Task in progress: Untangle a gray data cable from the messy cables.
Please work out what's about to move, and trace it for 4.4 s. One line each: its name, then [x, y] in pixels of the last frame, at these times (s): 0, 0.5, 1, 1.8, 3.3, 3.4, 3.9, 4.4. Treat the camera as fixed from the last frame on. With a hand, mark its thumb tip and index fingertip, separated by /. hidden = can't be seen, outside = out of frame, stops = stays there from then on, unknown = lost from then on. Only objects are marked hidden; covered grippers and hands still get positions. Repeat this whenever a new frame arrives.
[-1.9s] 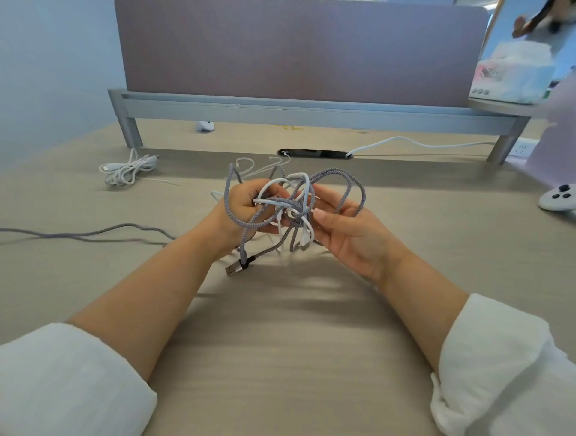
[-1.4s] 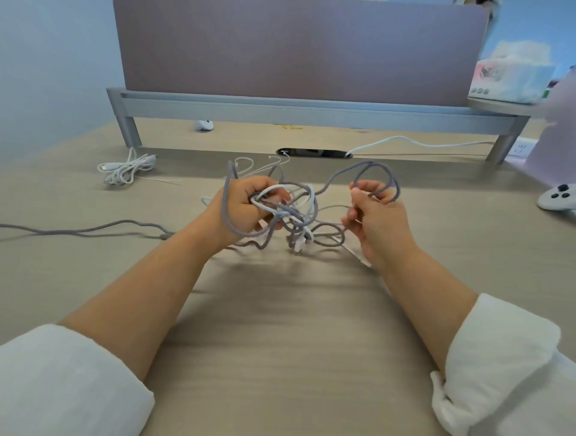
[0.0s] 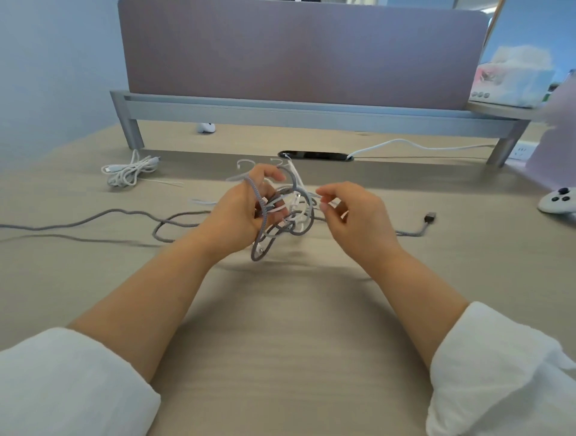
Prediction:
tangle of gray and white cables: [286, 210] [292, 214] [291, 223] [304, 216] [307, 222] [309, 223] [312, 219] [306, 229]
left hand: [284, 213]/[288, 186] [271, 208]/[303, 188] [261, 241]/[272, 235] [271, 189]/[275, 190] [232, 190]/[241, 176] [255, 207]/[266, 168] [280, 200]/[277, 210] [237, 197]/[252, 170]
right hand: [325, 203]/[318, 190] [318, 225]/[304, 222] [319, 224]/[337, 223] [322, 215]/[326, 208] [324, 208]/[328, 217] [322, 210]/[324, 215] [334, 204]/[338, 218] [310, 221]/[334, 228]

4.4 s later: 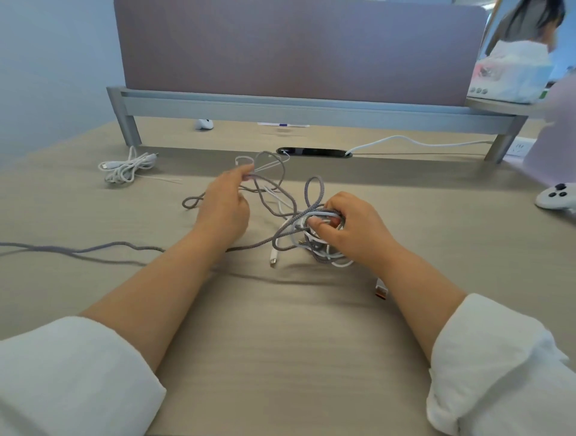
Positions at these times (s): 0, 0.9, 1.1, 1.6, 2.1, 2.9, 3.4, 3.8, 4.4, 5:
tangle of gray and white cables: [304, 225] [305, 220] [309, 223] [322, 216] [295, 196] [322, 205] [319, 214] [298, 210] [298, 201] [306, 206]
left hand: [235, 193]/[250, 166] [214, 166]/[225, 174] [196, 181]/[208, 183] [312, 221]/[301, 234] [262, 180]/[275, 188] [310, 235]/[299, 201] [300, 232]/[309, 224] [287, 192]/[295, 205] [282, 194]/[280, 209] [268, 193]/[263, 212]
right hand: [308, 217]/[332, 224] [320, 207]/[326, 218] [325, 208]/[328, 217] [335, 209]/[332, 194] [309, 213]/[318, 197] [347, 192]/[357, 180] [345, 199]/[363, 201] [316, 201]/[331, 214] [333, 194]/[331, 199] [350, 181]/[348, 176]

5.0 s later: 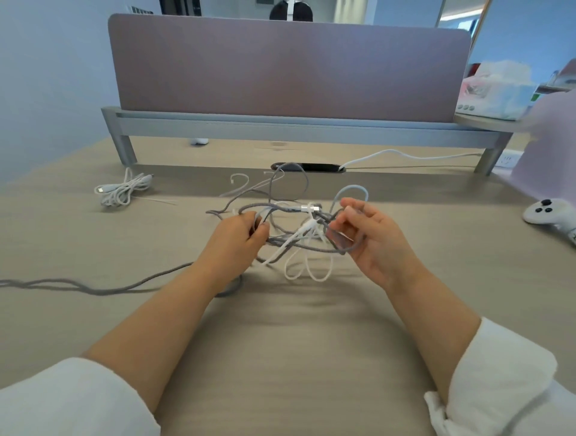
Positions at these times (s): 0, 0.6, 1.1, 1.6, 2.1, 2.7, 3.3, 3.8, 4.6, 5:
tangle of gray and white cables: [301, 232] [299, 228] [285, 249] [297, 251] [293, 237] [288, 245] [283, 235] [289, 247] [293, 260] [290, 251]
left hand: [264, 219]/[259, 237] [246, 210]/[258, 208] [264, 202]/[250, 232] [283, 247]/[293, 236] [265, 207]/[268, 220] [287, 227]/[268, 241] [257, 205]/[255, 225] [243, 214]/[250, 208] [304, 252]/[300, 246] [286, 227]/[279, 228]
right hand: [343, 208]/[340, 204] [359, 215]/[346, 217] [304, 247]/[307, 221] [323, 234]/[314, 224] [362, 226]/[344, 214] [335, 224]/[318, 212] [352, 214]/[359, 220] [367, 215]/[353, 218] [302, 232]/[307, 241] [315, 222]/[303, 236]

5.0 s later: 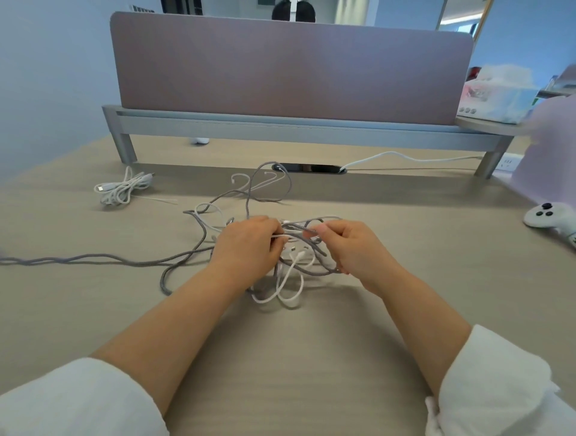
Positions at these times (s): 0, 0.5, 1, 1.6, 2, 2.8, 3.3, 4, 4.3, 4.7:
tangle of gray and white cables: [292, 252] [297, 254] [292, 233] [288, 253] [292, 257] [292, 252] [278, 246] [285, 245] stops
left hand: [287, 227]/[281, 228] [290, 228]/[286, 250] [270, 219]/[263, 220] [278, 222]/[280, 244] [290, 254]/[290, 262] [279, 227]/[283, 229] [254, 223]/[248, 216] [278, 219]/[281, 239] [267, 220]/[271, 231] [262, 231]/[275, 227]
right hand: [318, 222]/[305, 237] [354, 199]/[366, 222] [371, 198]/[370, 212] [339, 219]/[330, 232] [338, 211]/[325, 225] [346, 208]/[338, 223] [340, 209]/[333, 221] [312, 235]/[308, 218] [318, 232]/[307, 209] [331, 230]/[312, 211]

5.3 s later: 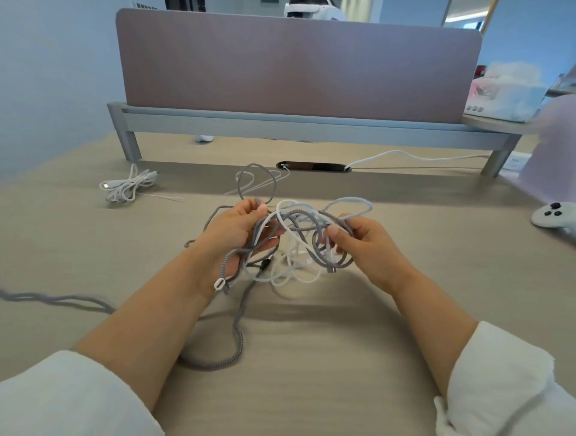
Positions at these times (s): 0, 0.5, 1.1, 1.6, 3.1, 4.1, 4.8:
tangle of gray and white cables: [290, 237] [278, 237] [280, 247] [298, 245] [320, 249] [311, 241] [314, 264]
left hand: [267, 206]/[271, 208] [257, 197]/[270, 205] [264, 198]/[263, 210] [273, 238]/[251, 228] [282, 212]/[280, 223] [225, 200]/[232, 174] [314, 240]/[312, 231]
right hand: [326, 227]/[323, 236] [367, 204]/[357, 217] [357, 219]/[344, 221] [394, 222]/[384, 220] [373, 219]/[359, 204] [325, 227]/[326, 241] [310, 237]/[310, 246]

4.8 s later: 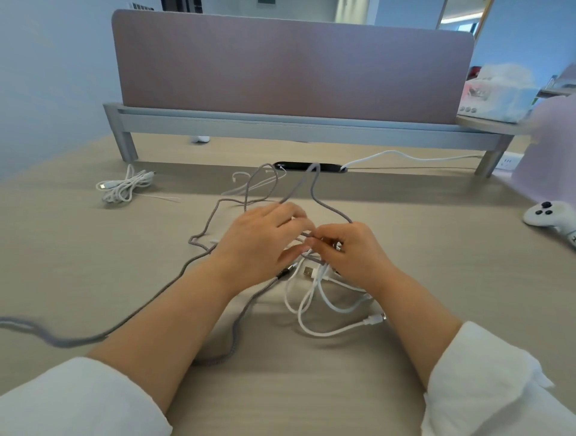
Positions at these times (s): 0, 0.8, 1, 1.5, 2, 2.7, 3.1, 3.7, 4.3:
tangle of gray and white cables: [310, 263] [307, 239] [306, 246] [301, 254] [296, 263] [291, 247] [289, 254] [310, 270] [297, 243]
left hand: [309, 239]/[307, 231] [216, 182]/[229, 187] [275, 220]/[273, 214] [281, 229]/[280, 233] [291, 248]/[290, 251] [269, 220]/[266, 228] [272, 218]/[273, 227] [308, 253]/[314, 252] [282, 231]/[293, 231]
right hand: [305, 236]/[305, 245] [314, 239]/[324, 231] [312, 239]/[320, 236] [328, 247]/[312, 222] [299, 250]/[313, 256] [343, 201]/[341, 216] [322, 219]/[320, 230] [337, 202]/[327, 213] [327, 223]/[327, 225]

